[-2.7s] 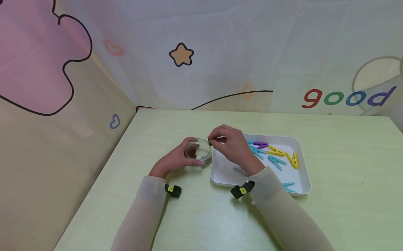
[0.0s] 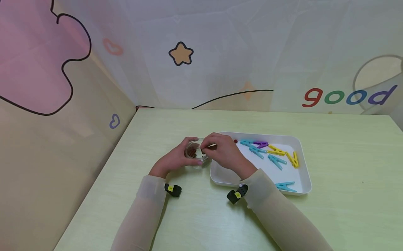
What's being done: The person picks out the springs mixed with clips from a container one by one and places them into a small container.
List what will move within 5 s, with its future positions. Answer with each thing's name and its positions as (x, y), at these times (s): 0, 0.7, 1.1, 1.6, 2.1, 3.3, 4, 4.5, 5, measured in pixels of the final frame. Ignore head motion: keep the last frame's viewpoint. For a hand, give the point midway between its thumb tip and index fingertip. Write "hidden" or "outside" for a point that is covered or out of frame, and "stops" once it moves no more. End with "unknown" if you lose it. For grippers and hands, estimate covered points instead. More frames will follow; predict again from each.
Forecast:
right hand: (204, 148) (204, 149) (204, 149) (204, 149) (204, 148) (212, 138) (216, 132) (219, 131) (220, 131)

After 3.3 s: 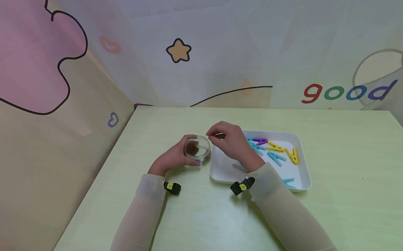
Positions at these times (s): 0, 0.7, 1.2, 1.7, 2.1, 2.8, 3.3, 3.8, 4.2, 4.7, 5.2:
right hand: (210, 136) (215, 130) (218, 128) (219, 128) (220, 131) (222, 134) (224, 136) (224, 138) (225, 140) (226, 140) (228, 142)

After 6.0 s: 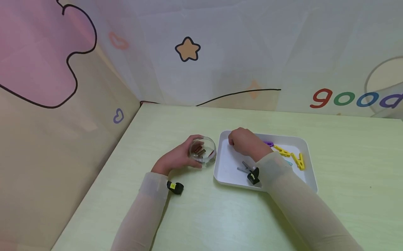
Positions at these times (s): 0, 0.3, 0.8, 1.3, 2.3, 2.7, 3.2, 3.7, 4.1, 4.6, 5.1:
small red spring: hidden (232, 142) (233, 139) (233, 137) (231, 136) (229, 134) (227, 134) (226, 134) (224, 136) (219, 137) (214, 141)
right hand: (233, 144) (232, 143) (231, 140) (231, 138) (229, 136) (228, 135) (226, 133) (226, 134) (223, 134) (219, 136) (215, 138)

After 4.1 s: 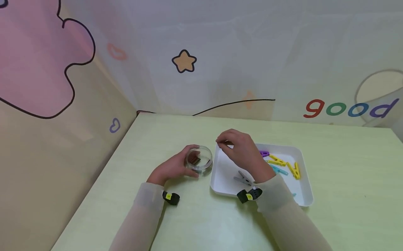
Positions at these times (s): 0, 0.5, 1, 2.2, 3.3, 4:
small red spring: (219, 144) (215, 146) (210, 149) (202, 156) (202, 160) (202, 161)
right hand: (219, 143) (215, 145) (211, 147) (204, 153) stops

